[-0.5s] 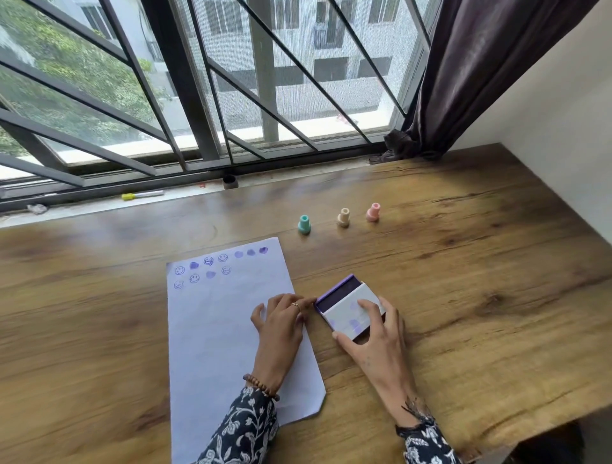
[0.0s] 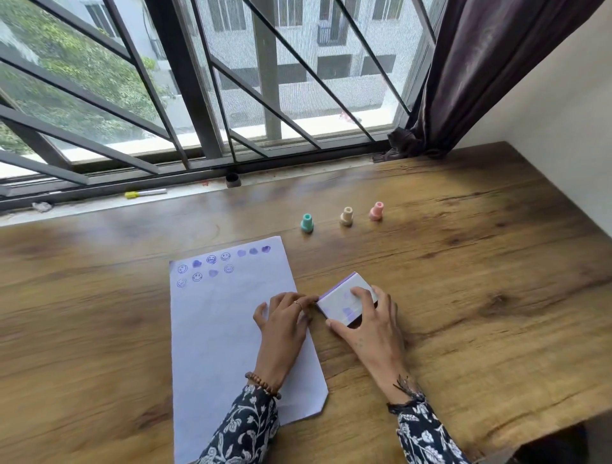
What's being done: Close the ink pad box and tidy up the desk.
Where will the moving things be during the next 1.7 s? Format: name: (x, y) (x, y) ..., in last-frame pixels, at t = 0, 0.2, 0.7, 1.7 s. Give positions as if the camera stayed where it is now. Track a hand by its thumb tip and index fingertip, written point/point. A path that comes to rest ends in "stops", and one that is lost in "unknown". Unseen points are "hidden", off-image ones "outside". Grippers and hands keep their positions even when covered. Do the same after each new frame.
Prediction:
white and purple ink pad box: (347, 302) (348, 301) (399, 251) (406, 235)
left hand: (304, 310)/(319, 293) (322, 313)/(314, 309) (384, 269)/(371, 264) (237, 349)/(234, 325)
right hand: (328, 319)/(353, 287) (357, 306)/(368, 282) (416, 263)/(420, 252) (267, 344)/(273, 310)

